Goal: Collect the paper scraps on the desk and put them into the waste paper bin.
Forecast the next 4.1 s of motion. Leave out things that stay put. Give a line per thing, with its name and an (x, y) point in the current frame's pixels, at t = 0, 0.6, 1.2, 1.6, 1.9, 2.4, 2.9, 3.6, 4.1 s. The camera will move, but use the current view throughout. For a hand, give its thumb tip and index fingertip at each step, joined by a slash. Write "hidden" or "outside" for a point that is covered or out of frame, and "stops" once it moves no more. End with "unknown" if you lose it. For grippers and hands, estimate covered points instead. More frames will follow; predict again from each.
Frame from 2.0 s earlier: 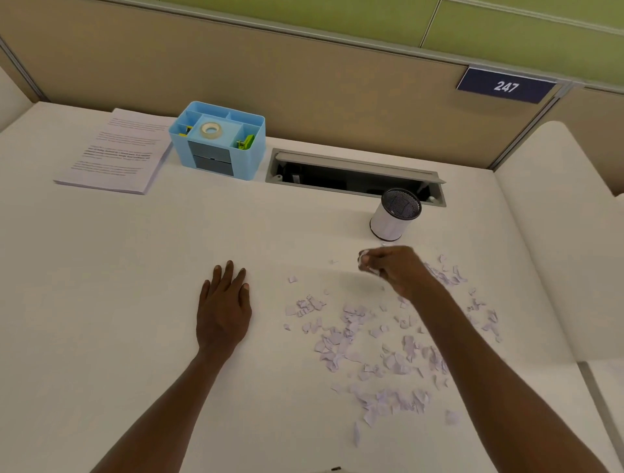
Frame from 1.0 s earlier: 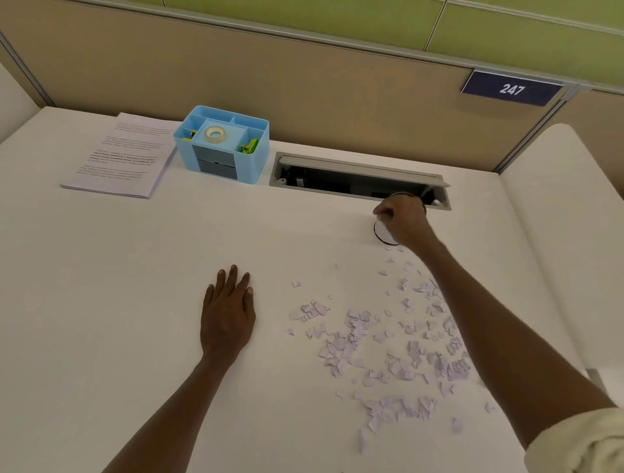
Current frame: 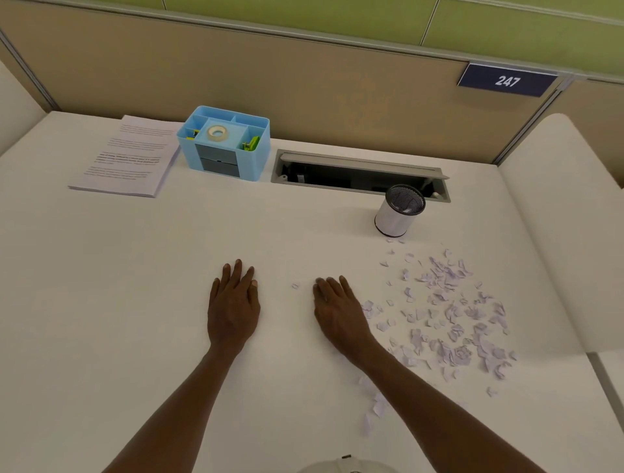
bunch of white paper scraps: (329, 301) (347, 299) (356, 298) (392, 229) (414, 189) (401, 203) (401, 203) hidden hidden
right hand: (327, 307)/(322, 290) (349, 313)/(339, 298) (362, 301)/(353, 293) (395, 235)/(389, 229) (420, 189)/(415, 187) (416, 189)/(408, 194) (359, 295)/(351, 298) (338, 298)/(330, 291) (345, 326)/(346, 301)

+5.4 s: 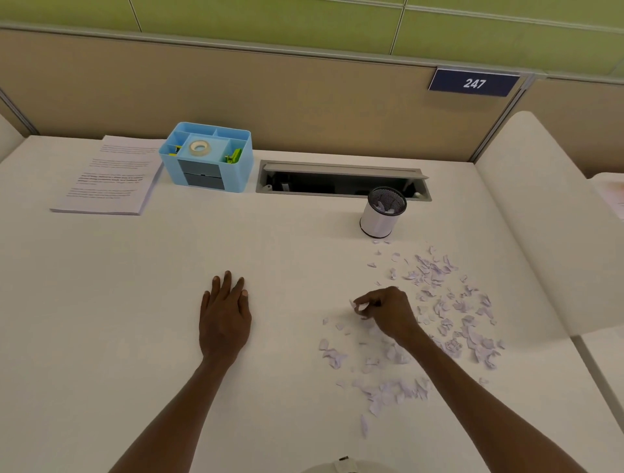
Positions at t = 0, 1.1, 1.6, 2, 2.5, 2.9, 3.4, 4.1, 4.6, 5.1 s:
bunch of white paper scraps: (360, 306) (383, 203) (382, 204) hidden hidden hidden hidden hidden hidden hidden
bunch of white paper scraps: hidden (368, 325) (368, 325) (368, 325) (368, 325) (368, 325) (339, 318) (341, 315) (387, 229) (387, 201)
right hand: (372, 312)/(357, 307) (399, 186)/(390, 189) (373, 228)/(360, 226) (378, 298)/(367, 296) (375, 321)/(368, 306) (356, 354)/(371, 301) (325, 334)/(329, 304) (343, 314)/(337, 314) (383, 225)/(383, 222) (397, 194)/(389, 192)

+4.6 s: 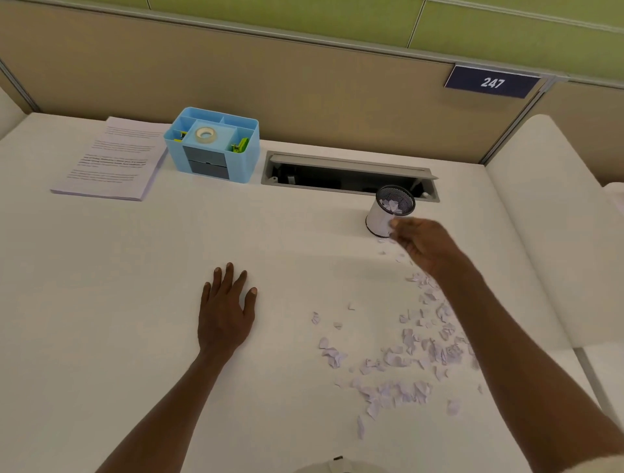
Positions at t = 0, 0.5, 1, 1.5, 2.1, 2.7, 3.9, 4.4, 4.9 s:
bunch of white paper scraps: (395, 229) (395, 200) hidden hidden hidden hidden hidden hidden hidden
bunch of white paper scraps: (331, 354) (331, 354) (331, 354) (338, 350) (346, 345) hidden (375, 332) (417, 208) (396, 205)
left hand: (251, 292)/(242, 274) (251, 291)/(242, 273) (251, 290)/(242, 274) (249, 293)/(241, 274) (259, 316)/(251, 292) stops
right hand: (390, 225)/(391, 222) (406, 194)/(398, 191) (373, 242)/(362, 242) (337, 325)/(331, 313) (333, 405)/(326, 363) (346, 349)/(338, 325) (382, 330)/(372, 329) (418, 208)/(419, 203) (411, 187)/(396, 185)

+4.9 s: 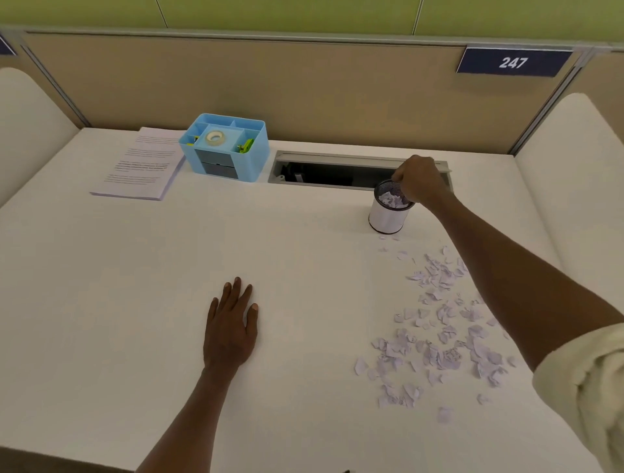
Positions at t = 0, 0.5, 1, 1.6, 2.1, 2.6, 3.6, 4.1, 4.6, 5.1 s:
bunch of white paper scraps: (436, 273) hidden hidden hidden hidden (401, 290) (425, 257) (394, 191) (391, 199) hidden
right hand: (408, 180)/(393, 179) (418, 225)/(416, 223) (401, 255)/(388, 241) (431, 263)/(419, 256) (396, 280)/(400, 261) (402, 289)/(398, 277) (423, 252)/(421, 248) (402, 177)/(394, 181) (405, 185)/(398, 186) (412, 287)/(392, 277)

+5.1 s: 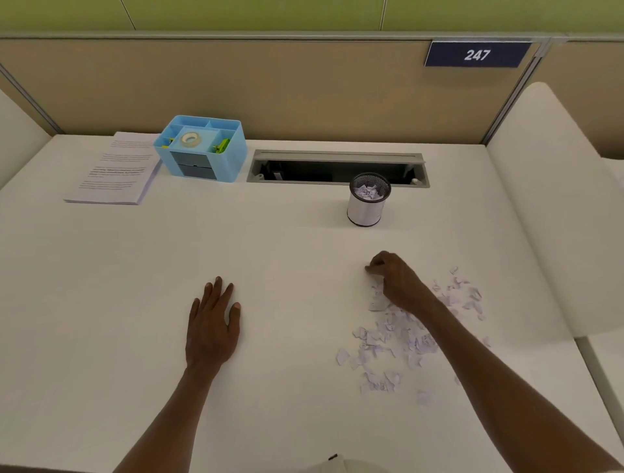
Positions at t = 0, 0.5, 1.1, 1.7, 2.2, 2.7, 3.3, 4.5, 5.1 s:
bunch of white paper scraps: (393, 303) (393, 303) (385, 300) (394, 289) (400, 236) (373, 174) (365, 191) hidden hidden
bunch of white paper scraps: hidden hidden hidden hidden (373, 293) (373, 293) (373, 293) hidden (389, 321)
right hand: (391, 276)/(371, 268) (450, 277)/(459, 271) (392, 303)/(385, 290) (391, 291)/(395, 289) (393, 232)/(396, 229) (370, 164)/(375, 161) (373, 174)/(368, 177) (390, 329)/(372, 318) (394, 322)/(384, 321)

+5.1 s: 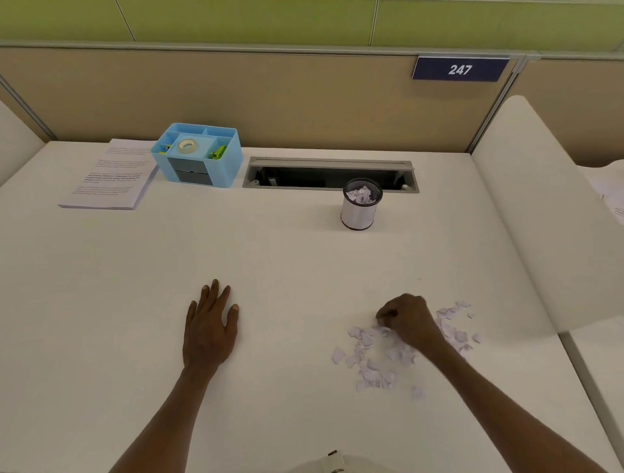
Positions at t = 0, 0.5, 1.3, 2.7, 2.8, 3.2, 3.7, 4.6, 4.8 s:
bunch of white paper scraps: (383, 320) (385, 263) (362, 193) hidden hidden hidden hidden hidden hidden
bunch of white paper scraps: (450, 328) (450, 328) (450, 328) (418, 332) (402, 338) (406, 340) (412, 328) (401, 318) (401, 312)
left hand: (233, 309)/(225, 289) (232, 308)/(225, 288) (231, 306)/(226, 288) (231, 310)/(224, 290) (231, 310)/(224, 290) (232, 309)/(224, 290) (233, 309)/(224, 290) (257, 305)/(228, 285) (256, 304)/(228, 285)
right hand: (388, 320)/(379, 320) (385, 265)/(380, 261) (377, 179)/(366, 182) (432, 304)/(459, 304) (411, 308)/(437, 304) (415, 306)/(431, 290) (409, 325)/(410, 318) (405, 318)/(399, 317) (408, 316)/(399, 315)

